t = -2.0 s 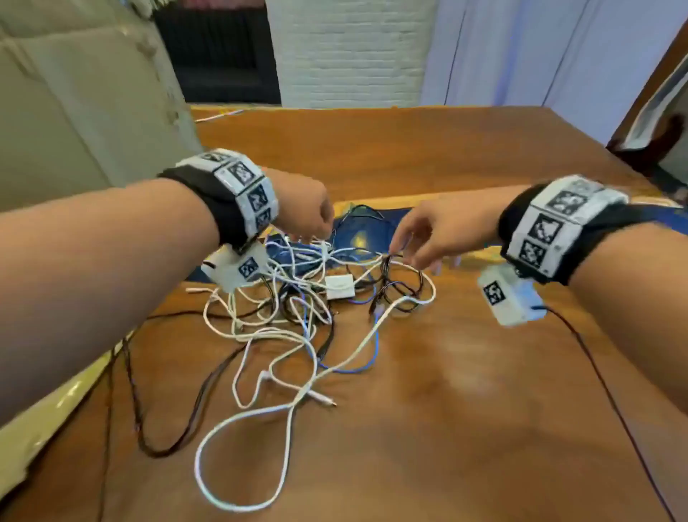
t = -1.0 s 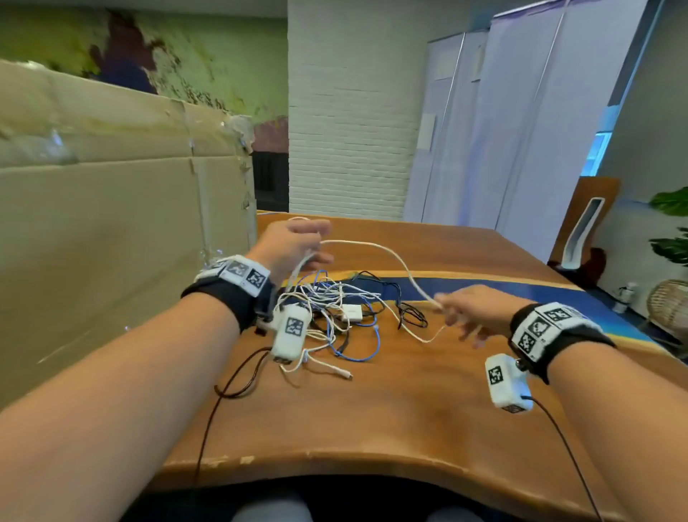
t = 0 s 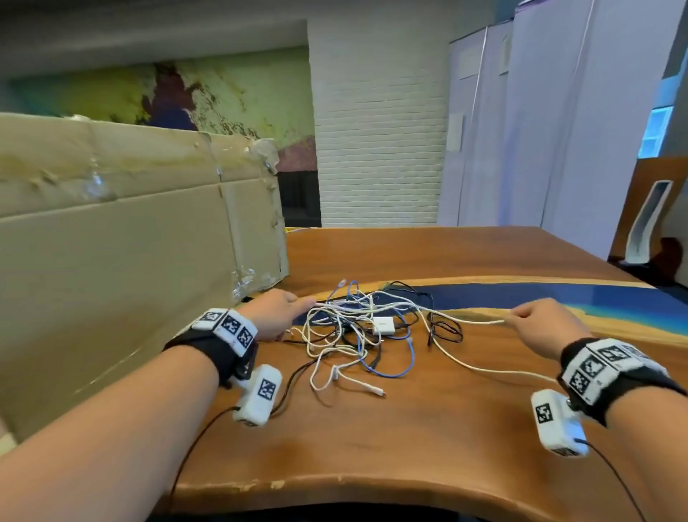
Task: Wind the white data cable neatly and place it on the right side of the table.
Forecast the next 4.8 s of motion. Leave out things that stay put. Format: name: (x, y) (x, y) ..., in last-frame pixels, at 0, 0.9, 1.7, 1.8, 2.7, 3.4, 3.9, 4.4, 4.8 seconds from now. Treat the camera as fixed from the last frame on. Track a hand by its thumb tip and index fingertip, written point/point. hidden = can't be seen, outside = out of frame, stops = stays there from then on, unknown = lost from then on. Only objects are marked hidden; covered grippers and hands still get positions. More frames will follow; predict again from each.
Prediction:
white data cable: (430, 312) (404, 281) (421, 305) (412, 299) (407, 295) (413, 299) (381, 293) (392, 317) (410, 333)
left hand: (315, 296)/(296, 321) (343, 299)/(337, 315) (386, 296)/(390, 310) (373, 280)/(391, 274) (375, 298)/(399, 297) (409, 301)/(419, 316) (356, 273)/(377, 265) (395, 299)/(406, 298) (417, 321)/(419, 339)
right hand: (506, 317)/(501, 325) (467, 270)/(458, 282) (449, 306)/(446, 315) (437, 318)/(427, 323) (435, 298)/(420, 300) (411, 308)/(413, 315) (418, 323)/(403, 319) (406, 337)/(418, 349) (416, 326)/(426, 333)

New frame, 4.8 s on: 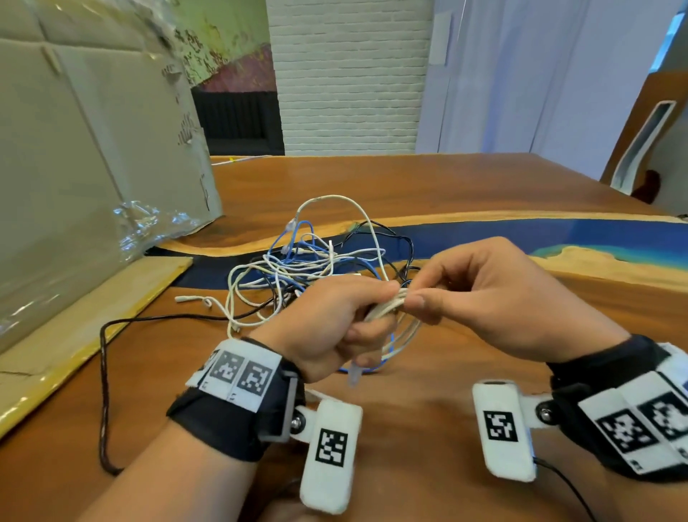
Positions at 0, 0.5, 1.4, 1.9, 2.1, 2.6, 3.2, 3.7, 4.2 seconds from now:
white data cable: (391, 312) (386, 272) (359, 288) (333, 290) (387, 299) (378, 277) (327, 280) (402, 313) (383, 262)
left hand: (404, 291)/(407, 323) (358, 238)/(397, 245) (371, 263)/(387, 257) (326, 242)/(340, 238) (396, 285)/(418, 302) (350, 237)/(388, 252) (294, 213)/(317, 208) (403, 280)/(435, 341) (351, 225)/(401, 224)
right hand: (403, 302)/(421, 316) (439, 256)/(418, 248) (394, 320)/(406, 342) (374, 350)/(370, 362) (418, 265)/(421, 279) (438, 254)/(408, 239) (381, 346)/(381, 368) (423, 273)/(424, 278) (432, 263)/(402, 241)

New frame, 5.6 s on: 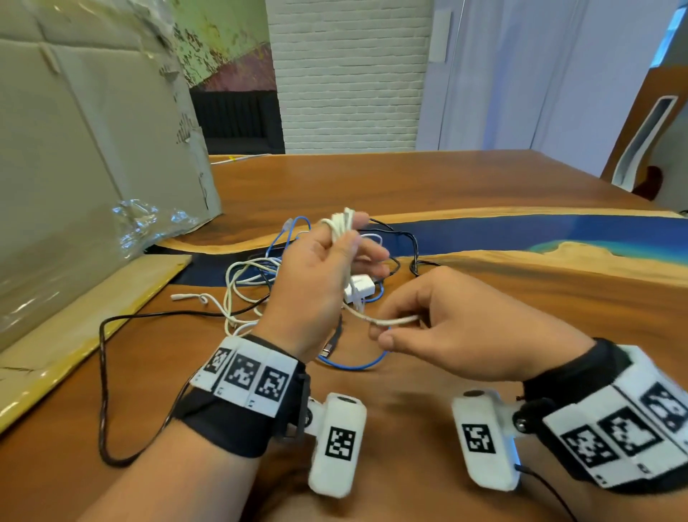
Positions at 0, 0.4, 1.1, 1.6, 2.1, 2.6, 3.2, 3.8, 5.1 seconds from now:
white data cable: (344, 231) (406, 333) (395, 320) (389, 305) (384, 299) (379, 286) (370, 284) (368, 283) (368, 308)
left hand: (350, 234)/(367, 224) (404, 282)/(410, 349) (394, 269)/(385, 285) (374, 254)/(368, 273) (383, 252)/(379, 270) (369, 243)/(363, 262) (357, 239)/(374, 244) (345, 232)/(373, 245) (374, 260)/(366, 281)
right hand: (371, 331)/(384, 344) (411, 303)/(403, 286) (417, 277)/(413, 295) (399, 269)/(384, 268) (386, 274)/(384, 246) (392, 283)/(389, 238) (388, 276)/(400, 271) (395, 279)/(375, 270) (396, 276)/(392, 293)

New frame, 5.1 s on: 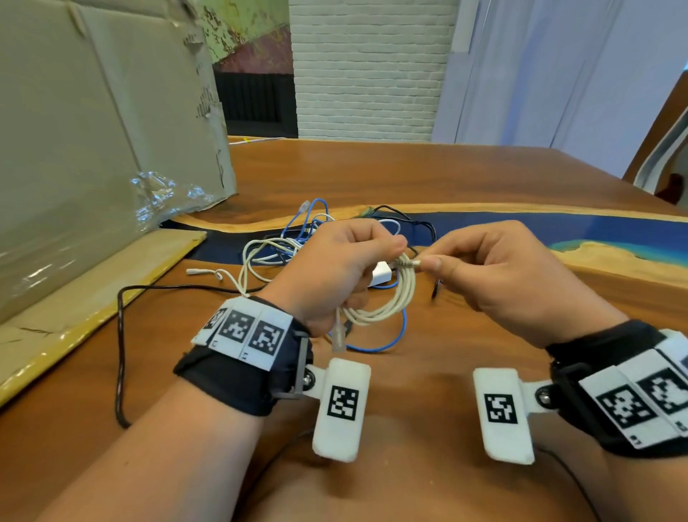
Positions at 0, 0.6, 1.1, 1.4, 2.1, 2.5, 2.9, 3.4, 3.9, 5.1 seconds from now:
white data cable: (391, 291) (390, 293) (402, 274) (390, 260) (397, 272) (371, 248) (391, 246) (417, 236) (408, 239) (428, 219)
left hand: (401, 243)/(391, 263) (399, 248)/(399, 266) (395, 222)/(406, 237) (388, 212)/(394, 227) (405, 224)/(400, 245) (359, 196)/(361, 219) (361, 195)/(387, 215) (365, 226)/(378, 239) (380, 235)/(379, 239) (361, 225)/(385, 236)
right hand: (423, 259)/(418, 277) (455, 254)/(446, 264) (407, 269)/(399, 275) (398, 262)/(389, 262) (389, 276)/(379, 242) (424, 248)/(423, 239) (408, 257)/(406, 249) (438, 248)/(436, 238) (425, 256)/(422, 247) (454, 229)/(450, 220)

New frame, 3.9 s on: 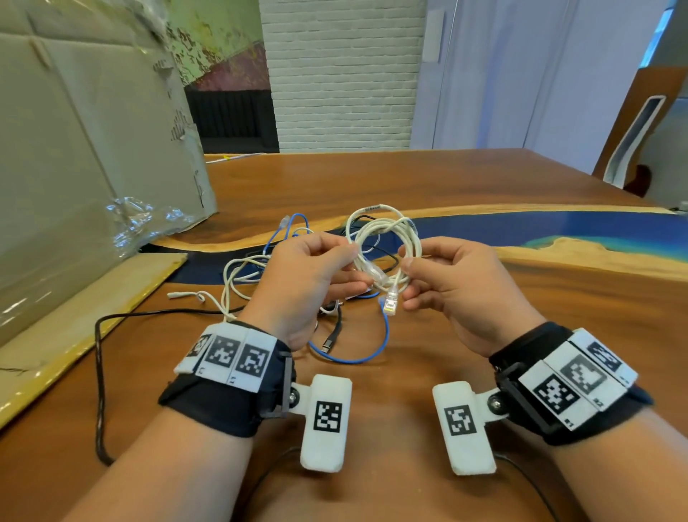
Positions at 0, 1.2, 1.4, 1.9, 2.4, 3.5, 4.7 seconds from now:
white data cable: (383, 250) (399, 229) (402, 233) (388, 244) (395, 249) (367, 262) (381, 258)
left hand: (356, 248)/(355, 252) (337, 239)/(360, 248) (346, 239)/(367, 246) (368, 247)/(355, 244) (365, 254)/(375, 249) (363, 268)/(357, 263) (379, 263)/(376, 263)
right hand: (400, 265)/(398, 256) (425, 237)/(420, 229) (421, 244)/(420, 234) (398, 267)/(403, 261) (403, 268)/(402, 262) (386, 279)/(398, 279) (408, 257)/(402, 244)

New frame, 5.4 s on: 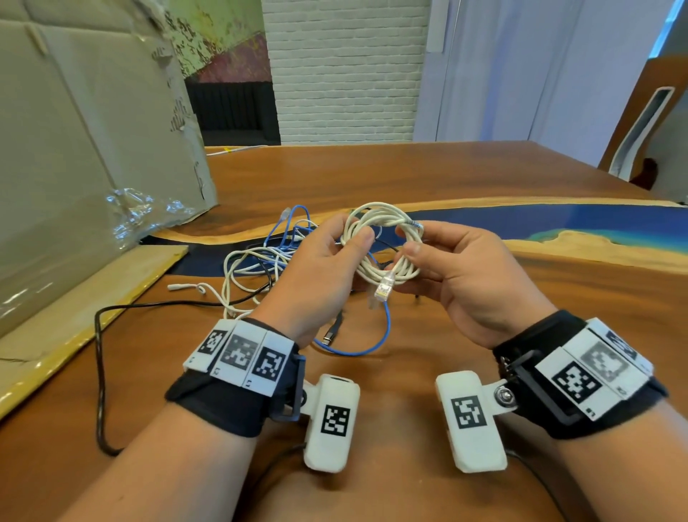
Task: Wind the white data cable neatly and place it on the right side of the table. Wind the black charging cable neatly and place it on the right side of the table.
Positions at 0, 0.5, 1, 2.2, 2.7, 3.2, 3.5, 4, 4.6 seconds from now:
white data cable: (381, 244) (377, 250) (382, 246) (674, 309) outside stops
black charging cable with white adapter: (385, 248) (385, 248) (385, 248) (385, 248) (385, 248) (385, 248) (385, 248) (363, 265) (404, 202)
left hand: (369, 229)/(385, 233) (374, 234)/(382, 247) (370, 254)/(382, 239) unknown
right hand: (407, 246)/(397, 234) (398, 259)/(390, 254) (401, 255)/(397, 245) outside outside (640, 239)/(637, 245) (435, 290)/(433, 229) (393, 266)/(369, 244) (408, 205)/(385, 184)

